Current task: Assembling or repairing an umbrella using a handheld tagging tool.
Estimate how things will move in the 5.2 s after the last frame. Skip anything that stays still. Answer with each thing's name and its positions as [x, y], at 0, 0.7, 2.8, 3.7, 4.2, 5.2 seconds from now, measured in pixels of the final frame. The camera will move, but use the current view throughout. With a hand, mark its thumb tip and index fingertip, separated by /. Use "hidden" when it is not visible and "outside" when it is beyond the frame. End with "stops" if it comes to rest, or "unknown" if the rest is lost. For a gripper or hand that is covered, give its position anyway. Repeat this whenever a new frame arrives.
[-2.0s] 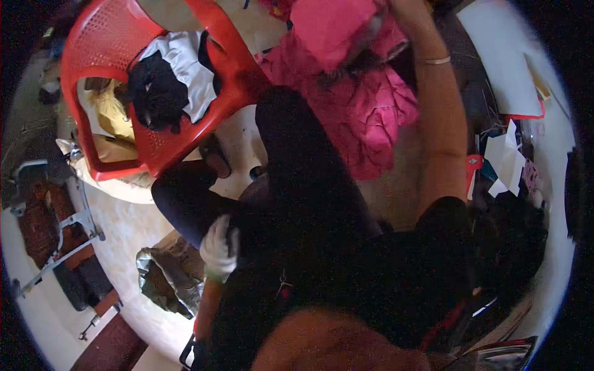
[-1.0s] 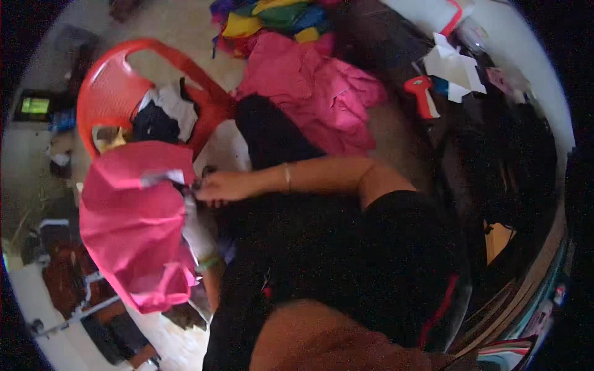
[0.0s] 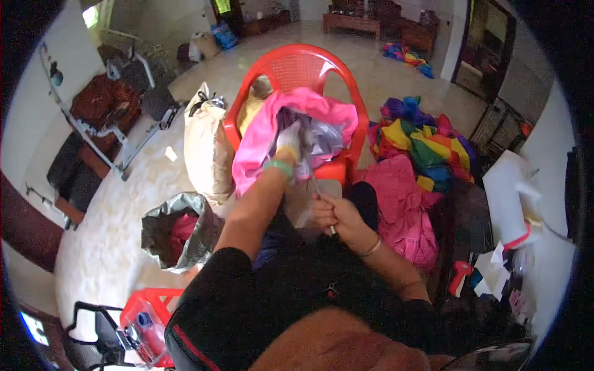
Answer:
pink umbrella with silver lining: [295, 139] [240, 30] [275, 104] [295, 168] [301, 161] [300, 160]
red tagging gun: [459, 275] [459, 275] [459, 275] [460, 215] [324, 140] [319, 142]
left hand: [300, 118]/[310, 122] [276, 14]/[275, 30] [283, 136]/[285, 129] [314, 183]/[303, 169] [305, 157]/[294, 147] [300, 143]/[301, 147]
right hand: [320, 191]/[314, 198] [331, 171]/[322, 181] [357, 170]/[360, 154] [459, 221]/[458, 219] [323, 146]/[321, 142] [315, 149]/[314, 147]

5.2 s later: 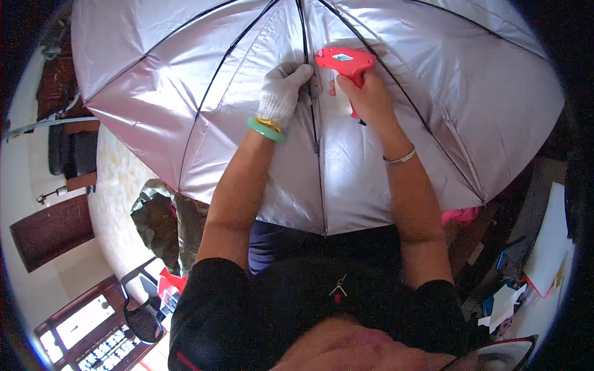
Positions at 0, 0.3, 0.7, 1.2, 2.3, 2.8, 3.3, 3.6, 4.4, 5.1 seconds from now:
pink umbrella with silver lining: [311, 97] [310, 98] [308, 98] [309, 104] [310, 136] [310, 139] [313, 134] [318, 111] [314, 73] [316, 91]
red tagging gun: [348, 69] [350, 69] [349, 69] [378, 88] [347, 153] [353, 162] [347, 159] [359, 165] [423, 171] [351, 65]
left hand: [309, 67]/[312, 71] [313, 69]/[314, 72] [311, 68]/[315, 71] [316, 85]/[307, 75] [322, 150]/[323, 151] [319, 151]/[322, 152] [327, 154]/[329, 151] [316, 152]/[312, 135] [226, 78]/[223, 56] [307, 67]/[299, 70]
right hand: [339, 78]/[338, 69] [338, 78]/[337, 71] [334, 78]/[333, 72] [369, 94]/[360, 91] [340, 168]/[342, 156] [341, 167]/[336, 163] [333, 164]/[328, 165] [348, 167]/[338, 164] [414, 172]/[403, 160] [343, 71]/[336, 59]

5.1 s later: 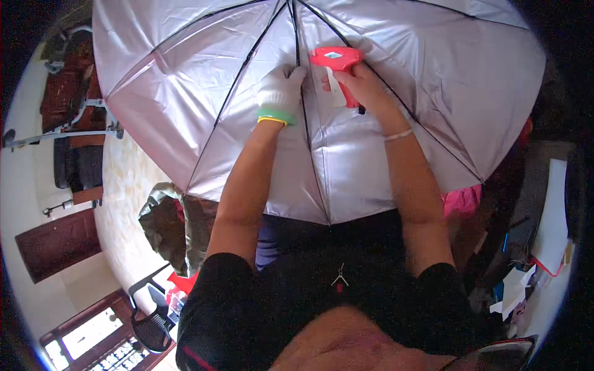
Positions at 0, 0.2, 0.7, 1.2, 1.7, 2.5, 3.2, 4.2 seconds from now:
pink umbrella with silver lining: [311, 93] [315, 94] [313, 98] [312, 99] [310, 98] [307, 98] [309, 99] [308, 131]
red tagging gun: [340, 66] [340, 68] [340, 71] [343, 70] [343, 70] [342, 71] [368, 90] [348, 145]
left hand: [301, 72]/[295, 75] [309, 70]/[308, 74] [307, 72]/[307, 75] [309, 72]/[309, 76] [310, 72]/[311, 78] [306, 72]/[307, 77] [313, 82]/[299, 72] [324, 148]/[320, 147]
right hand: [334, 73]/[327, 63] [331, 76]/[331, 66] [330, 81]/[327, 73] [334, 78]/[331, 72] [335, 81]/[334, 70] [333, 81]/[329, 75] [360, 102]/[352, 97] [341, 156]/[338, 152]

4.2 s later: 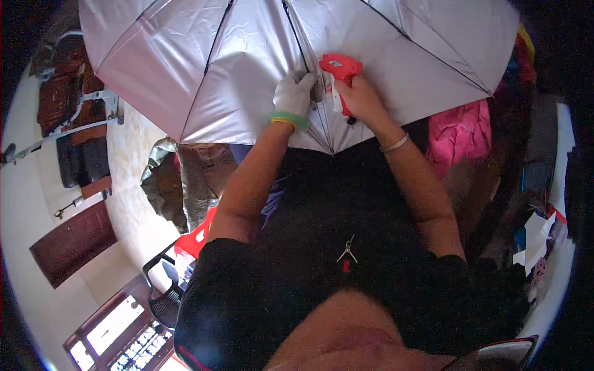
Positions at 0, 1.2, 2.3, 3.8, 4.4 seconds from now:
pink umbrella with silver lining: [297, 63] [300, 58] [291, 25] stops
red tagging gun: [342, 74] [337, 76] [363, 43] [323, 3] [319, 1]
left hand: [315, 76]/[312, 80] [313, 81]/[308, 73] [278, 12]/[269, 18] [289, 6]/[291, 12] [290, 2]/[294, 9]
right hand: [335, 85]/[332, 84] [327, 86]/[327, 92] [363, 53]/[359, 48] [313, 10]/[311, 8] [310, 14]/[311, 18]

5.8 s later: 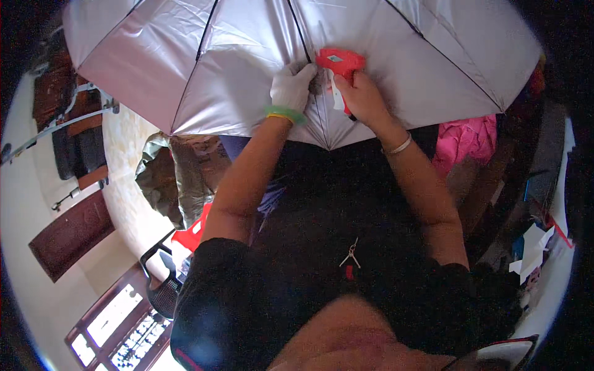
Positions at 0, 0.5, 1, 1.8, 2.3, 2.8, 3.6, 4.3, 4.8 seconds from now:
pink umbrella with silver lining: [302, 63] [301, 62] [298, 62] [304, 26] [296, 6] [300, 26] [298, 29] [294, 26] [294, 26]
red tagging gun: [341, 70] [346, 70] [345, 70] [387, 56] [429, 44] [359, 29] [325, 2] stops
left hand: [318, 66]/[316, 69] [309, 67]/[310, 67] [311, 68]/[311, 67] [309, 43]/[277, 20] [198, 32]/[197, 3] [282, 1]/[269, 7] [290, 2]/[293, 8] stops
right hand: [335, 79]/[334, 78] [336, 75]/[333, 78] [333, 77]/[331, 80] [376, 62]/[360, 60] [421, 50]/[411, 40] [359, 37]/[356, 37] [321, 15]/[318, 8] [317, 5]/[314, 5] [311, 9]/[310, 11]

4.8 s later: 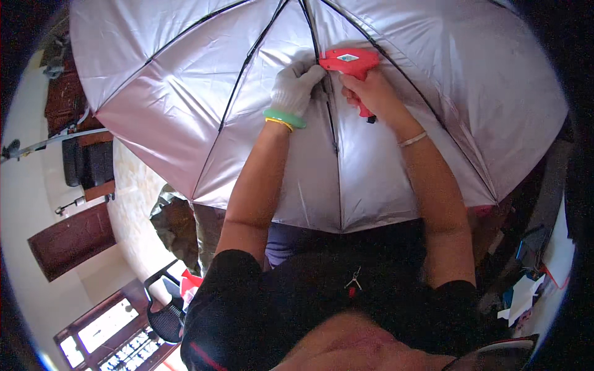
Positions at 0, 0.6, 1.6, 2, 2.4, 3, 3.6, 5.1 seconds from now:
pink umbrella with silver lining: [320, 97] [332, 104] [324, 135] [320, 134] [321, 134] [324, 119] [323, 78] [320, 97]
red tagging gun: [353, 68] [409, 126] [359, 151] [364, 151] [363, 154] [384, 155] [461, 146] [354, 74]
left hand: [321, 71]/[321, 72] [338, 111]/[311, 86] [336, 149]/[330, 146] [331, 149]/[324, 145] [332, 150]/[329, 148] [327, 133]/[308, 118] [222, 84]/[219, 59] [316, 73]/[315, 75]
right hand: [339, 81]/[337, 79] [399, 138]/[390, 125] [354, 166]/[352, 160] [355, 161]/[350, 166] [351, 162]/[348, 164] [370, 161]/[361, 161] [448, 153]/[442, 137] [344, 86]/[340, 78]

